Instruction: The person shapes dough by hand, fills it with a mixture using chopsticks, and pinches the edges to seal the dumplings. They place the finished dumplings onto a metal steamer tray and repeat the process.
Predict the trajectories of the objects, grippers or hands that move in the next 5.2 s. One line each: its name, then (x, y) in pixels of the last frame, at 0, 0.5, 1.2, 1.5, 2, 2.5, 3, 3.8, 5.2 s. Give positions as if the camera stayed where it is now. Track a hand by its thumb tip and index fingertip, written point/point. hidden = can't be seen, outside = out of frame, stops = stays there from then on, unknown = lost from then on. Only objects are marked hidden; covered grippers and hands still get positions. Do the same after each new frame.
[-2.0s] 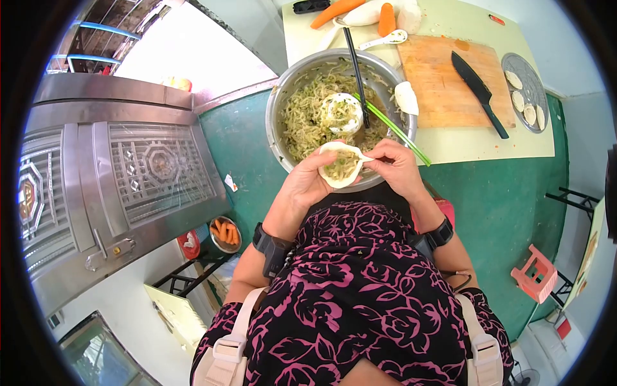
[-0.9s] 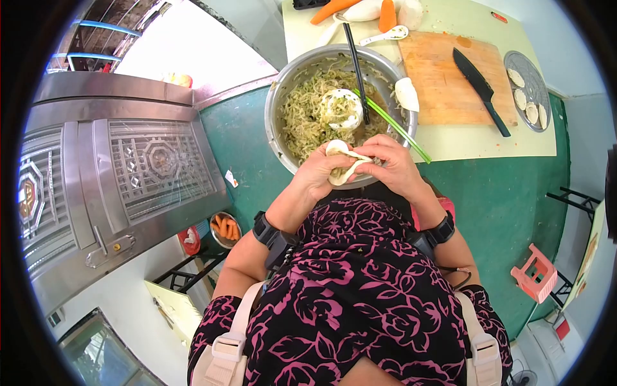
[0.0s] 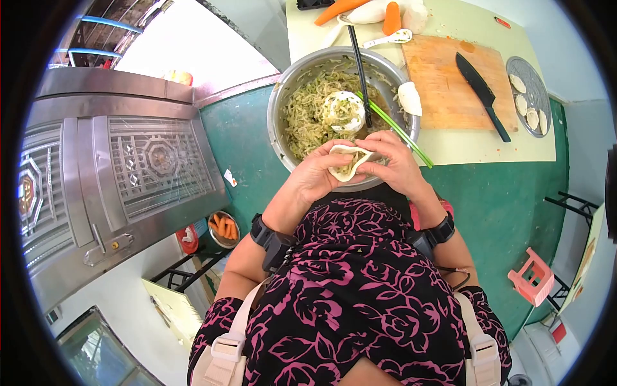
white dough dumpling: (349, 162) (351, 161) (348, 155) (351, 155) (357, 158) (353, 161) (355, 158) (355, 154) (355, 146)
left hand: (349, 158)/(353, 144) (352, 154)/(356, 145) (343, 154)/(351, 137) (350, 153)/(356, 141) (354, 156)/(364, 145) (352, 156)/(363, 147) (349, 151)/(361, 143) (358, 166)/(356, 130) (362, 159)/(365, 139)
right hand: (362, 169)/(361, 145) (362, 165)/(361, 150) (358, 165)/(357, 141) (362, 160)/(362, 148) (361, 171)/(361, 146) (362, 165)/(363, 154) (360, 167)/(357, 149) (358, 164)/(357, 143) (357, 153)/(361, 142)

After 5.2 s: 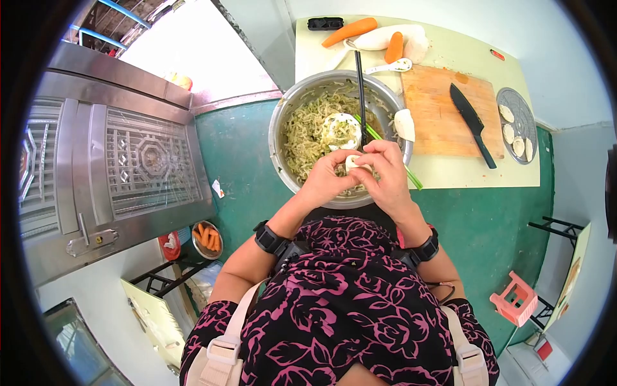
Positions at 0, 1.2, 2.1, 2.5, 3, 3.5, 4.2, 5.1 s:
white dough dumpling: (355, 164) (351, 173) (350, 179) (349, 174) (345, 168) (339, 161) (343, 155) (337, 149)
left hand: (360, 177)/(363, 159) (356, 185)/(360, 166) (358, 177)/(360, 163) (353, 165)/(356, 158) (347, 158)/(351, 153) (334, 147)/(342, 144) (340, 151)/(344, 144) (337, 150)/(337, 141)
right hand: (357, 170)/(362, 160) (353, 169)/(352, 155) (360, 160)/(366, 168) (362, 160)/(370, 169) (359, 165)/(366, 173) (354, 168)/(361, 179) (355, 163)/(357, 173) (353, 170)/(358, 180)

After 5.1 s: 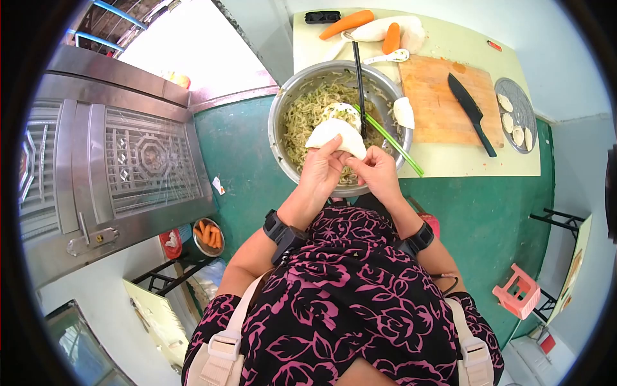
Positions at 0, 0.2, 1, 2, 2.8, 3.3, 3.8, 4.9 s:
white dough dumpling: (337, 135) (337, 135) (340, 135) (349, 144) (351, 161) (344, 160) (345, 144) (330, 122)
left hand: (337, 136)/(337, 127) (338, 136)/(337, 127) (341, 137)/(340, 126) (350, 142)/(350, 127) (357, 162)/(360, 149) (349, 155)/(354, 146) (346, 143)/(350, 133) (331, 124)/(325, 113)
right hand: (354, 155)/(359, 166) (361, 147)/(359, 159) (362, 142)/(361, 154) (364, 133)/(363, 131) (344, 128)/(343, 122) (331, 117)/(331, 112) (348, 111)/(347, 116) (356, 133)/(347, 151)

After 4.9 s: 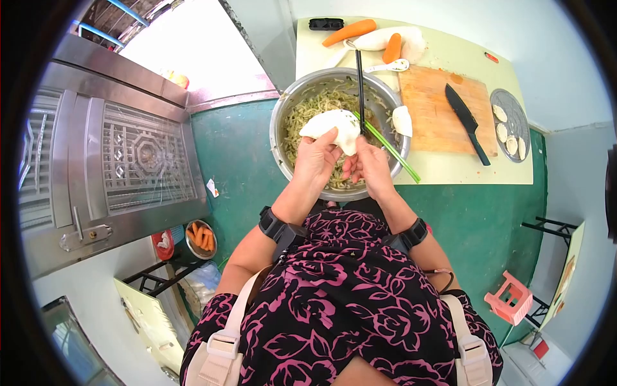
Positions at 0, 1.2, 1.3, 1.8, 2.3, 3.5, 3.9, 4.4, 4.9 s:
white dough dumpling: (334, 127) (338, 127) (337, 127) (329, 122) (334, 128) (336, 132) (342, 137) (338, 133) (342, 140)
left hand: (335, 129)/(329, 119) (334, 128)/(338, 121) (336, 129)/(338, 122) (336, 129)/(326, 114) (335, 130)/(335, 119) (336, 133)/(336, 120) (340, 136)/(344, 128) (333, 127)/(334, 119) (336, 131)/(340, 123)
right hand: (359, 138)/(349, 156) (359, 141)/(360, 148) (357, 140)/(360, 148) (352, 138)/(356, 146) (365, 137)/(367, 149) (370, 131)/(375, 137) (357, 143)/(362, 150) stops

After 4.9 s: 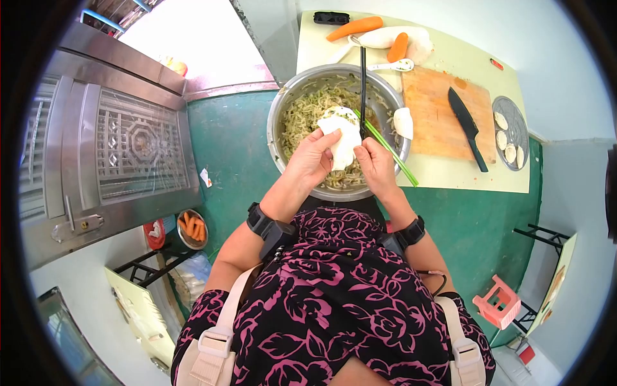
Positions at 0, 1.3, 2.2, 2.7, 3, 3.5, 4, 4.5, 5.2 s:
white dough dumpling: (342, 140) (343, 150) (344, 154) (342, 157) (342, 157) (340, 157) (341, 164) (341, 163) (342, 169)
left hand: (337, 131)/(341, 123) (338, 135)/(346, 131) (342, 141)/(350, 139) (345, 145)/(350, 138) (347, 146)/(351, 141) (339, 141)/(348, 140) (349, 155)/(355, 146) (345, 149)/(352, 149) (347, 158)/(355, 152)
right hand: (355, 146)/(362, 156) (354, 150)/(362, 157) (359, 149)/(362, 161) (356, 151)/(363, 160) (357, 153)/(364, 160) (355, 151)/(358, 160) (358, 153)/(361, 163) (359, 154)/(362, 163) (362, 158)/(369, 166)

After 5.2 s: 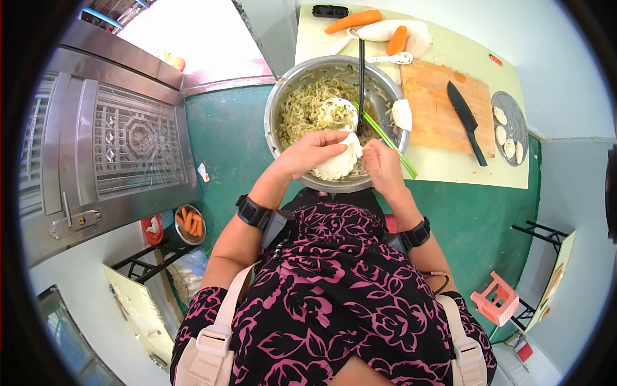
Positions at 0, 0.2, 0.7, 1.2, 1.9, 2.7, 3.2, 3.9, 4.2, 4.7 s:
white dough dumpling: (340, 159) (340, 159) (338, 164) (338, 163) (334, 166) (329, 170) (334, 155) (347, 114) (379, 110) (440, 114)
left hand: (345, 148)/(353, 142) (342, 144)/(349, 141) (346, 149)/(353, 147) (342, 150)/(350, 147) (346, 155)/(351, 154) (342, 160)/(345, 164) (340, 140)/(345, 140) (332, 105)/(338, 98) (370, 106)/(371, 92) (441, 116)/(434, 99)
right hand: (360, 147)/(367, 156) (365, 145)/(368, 154) (354, 148)/(360, 157) (364, 147)/(367, 157) (354, 151)/(361, 158) (349, 154)/(356, 159) (360, 136)/(352, 142) (354, 132)/(357, 121) (387, 118)/(383, 116) (447, 116)/(437, 113)

